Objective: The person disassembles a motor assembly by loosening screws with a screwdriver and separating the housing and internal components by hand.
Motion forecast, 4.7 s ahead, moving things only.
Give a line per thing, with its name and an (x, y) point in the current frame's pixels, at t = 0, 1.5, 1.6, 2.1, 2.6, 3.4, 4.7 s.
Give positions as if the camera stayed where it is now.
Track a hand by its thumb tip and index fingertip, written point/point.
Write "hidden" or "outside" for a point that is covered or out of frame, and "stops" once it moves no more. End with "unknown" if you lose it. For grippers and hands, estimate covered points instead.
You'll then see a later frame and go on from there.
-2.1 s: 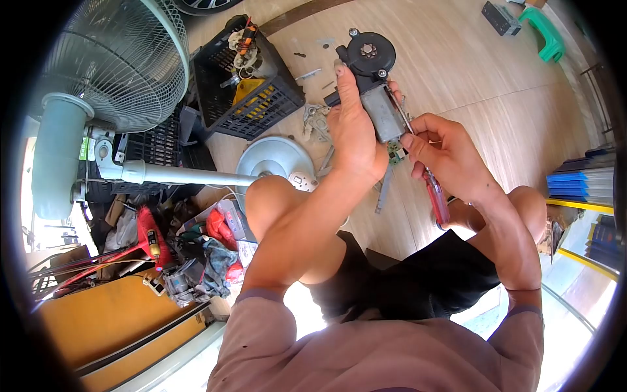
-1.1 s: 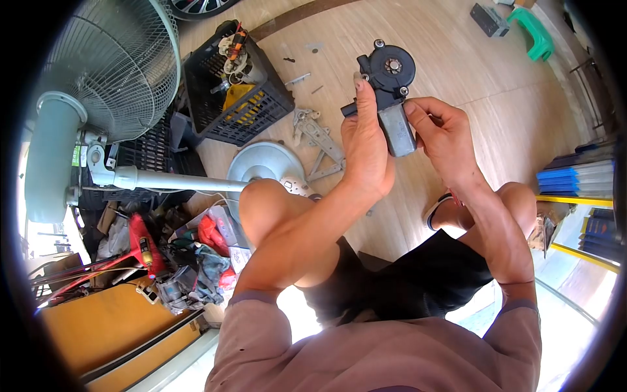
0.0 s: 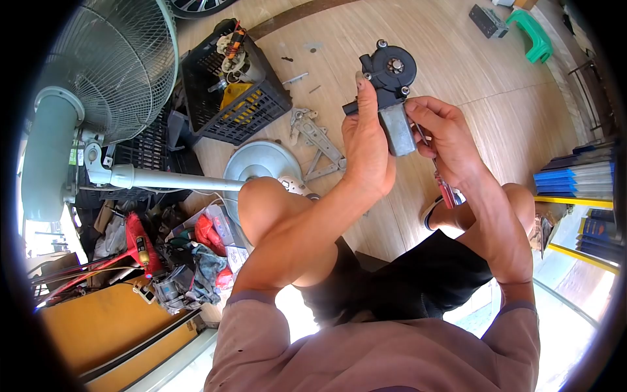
black and silver gear motor assembly: (388, 100) (389, 101) (386, 101) (342, 106) (316, 120) (342, 121) (392, 109)
red-handled screwdriver: (439, 176) (445, 180) (445, 183) (446, 188) (422, 226) hidden hidden
left hand: (358, 84)/(399, 94) (358, 84)/(396, 89) (353, 85)/(390, 88) (311, 89)/(346, 88) (284, 95)/(321, 99) (319, 91)/(349, 99) (340, 65)/(392, 72)
right hand: (411, 107)/(404, 112) (414, 110)/(406, 112) (415, 109)/(407, 110) (410, 141)/(412, 146) (404, 194)/(404, 199) (402, 194)/(401, 199) (397, 134)/(409, 123)

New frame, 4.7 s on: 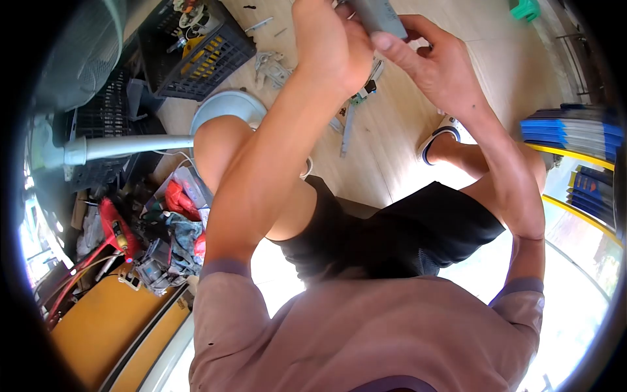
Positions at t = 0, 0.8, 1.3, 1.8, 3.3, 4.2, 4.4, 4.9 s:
black and silver gear motor assembly: (370, 12) (374, 4) (330, 13) (294, 17) (276, 12) stops
red-handled screwdriver: hidden (431, 88) (431, 88) (431, 88) (398, 34) (394, 40) (392, 41) (386, 45)
right hand: (379, 36)/(391, 33) (413, 25)/(397, 49) (397, 26)/(373, 57) (408, 31)/(392, 46) (411, 55)/(413, 27) (406, 60)/(408, 33) (404, 61)/(406, 34) (399, 65)/(398, 41)

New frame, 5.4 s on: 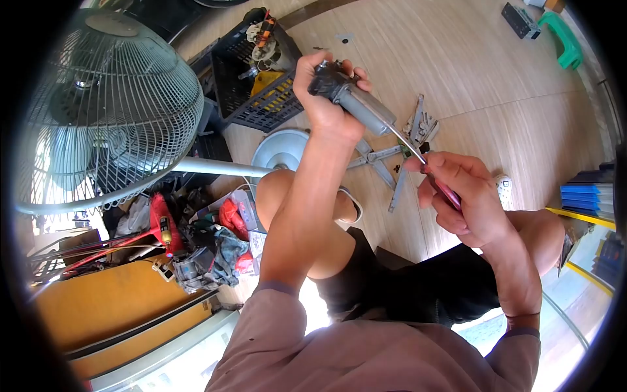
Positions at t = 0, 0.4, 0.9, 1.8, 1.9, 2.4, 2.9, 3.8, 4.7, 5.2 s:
red-handled screwdriver: (423, 162) (424, 145) (426, 145) (423, 159) (425, 148) (422, 147) (428, 146) (429, 145) (432, 142) (434, 140)
left hand: (318, 51)/(330, 59) (316, 52)/(328, 58) (313, 56)/(325, 62) (311, 54)/(324, 63) (313, 56)/(323, 64) (313, 57)/(326, 67) (303, 55)/(322, 67) (307, 56)/(324, 67) (319, 56)/(333, 70) (321, 57)/(337, 71)
right hand: (438, 159)/(413, 168) (428, 161)/(434, 139) (429, 158)/(432, 140) (433, 161)/(421, 164) (433, 160)/(432, 147) (431, 158)/(429, 148) (454, 136)/(431, 147) (429, 156)/(441, 144) (435, 156)/(447, 138) (439, 155)/(450, 142)

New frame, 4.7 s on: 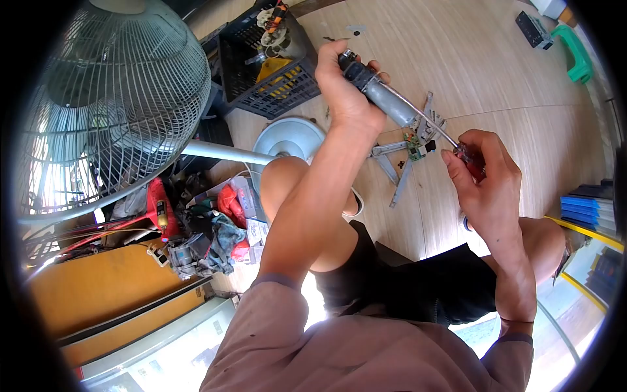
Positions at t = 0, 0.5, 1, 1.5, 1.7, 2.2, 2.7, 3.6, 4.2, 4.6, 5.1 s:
black and silver gear motor assembly: (374, 88) (376, 89) (379, 91) (393, 99) (394, 100) (399, 104) (405, 107) (416, 108) (415, 106) (397, 113) (349, 131)
red-handled screwdriver: (448, 139) (450, 138) (445, 136) (439, 141) (439, 144) (438, 139) (444, 136) (505, 187) (502, 192) hidden hidden
left hand: (339, 41)/(352, 58) (341, 42)/(355, 59) (345, 46)/(352, 57) (364, 51)/(360, 58) (368, 52)/(365, 60) (375, 55)/(372, 62) (384, 61)/(373, 62) (400, 66)/(387, 70) (398, 64)/(381, 65) (366, 55)/(367, 61) (314, 79)/(331, 90)
right hand: (451, 154)/(464, 137) (455, 153)/(466, 141) (457, 150)/(460, 144) (450, 154)/(451, 152) (444, 156)/(450, 156) (442, 148)/(447, 150) (448, 146)/(453, 145) (445, 129)/(446, 122) (437, 130)/(437, 119) (448, 126)/(450, 123) (432, 194)/(433, 195)

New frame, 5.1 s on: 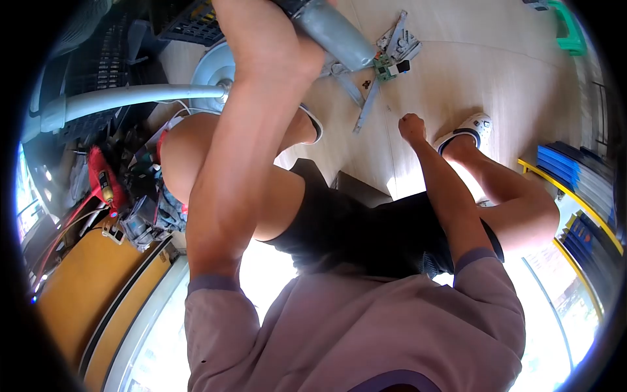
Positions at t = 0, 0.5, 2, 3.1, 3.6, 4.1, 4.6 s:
black and silver gear motor assembly: (321, 22) (377, 24) outside outside outside outside outside
red-handled screwdriver: hidden hidden (489, 83) (473, 73) (477, 80) (474, 86) (494, 105)
right hand: (403, 120)/(403, 121) (410, 115)/(415, 120) (493, 117)/(499, 73) (477, 109)/(485, 66) (487, 115)/(481, 74) (479, 113)/(469, 78) (506, 124)/(475, 99)

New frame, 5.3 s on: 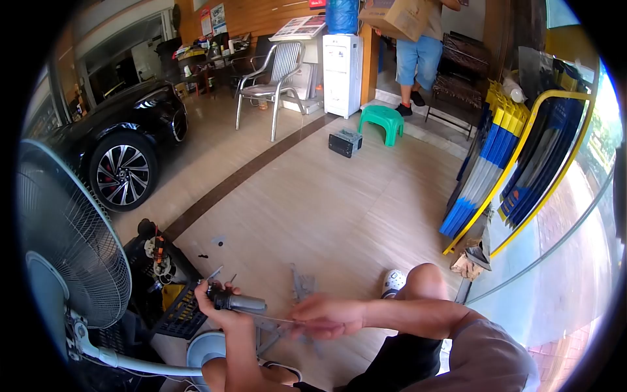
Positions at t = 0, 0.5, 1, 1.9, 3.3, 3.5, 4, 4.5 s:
red-handled screwdriver: (297, 321) (286, 317) (297, 321) (286, 312) (294, 312) (292, 314) (293, 313) (290, 308)
right hand: (295, 316)/(286, 328) (292, 322)/(283, 319) (295, 318)/(289, 325) (298, 321)/(289, 309) (301, 315)/(296, 311) (301, 311)/(294, 305) (300, 310)/(295, 311) (301, 314)/(300, 304)

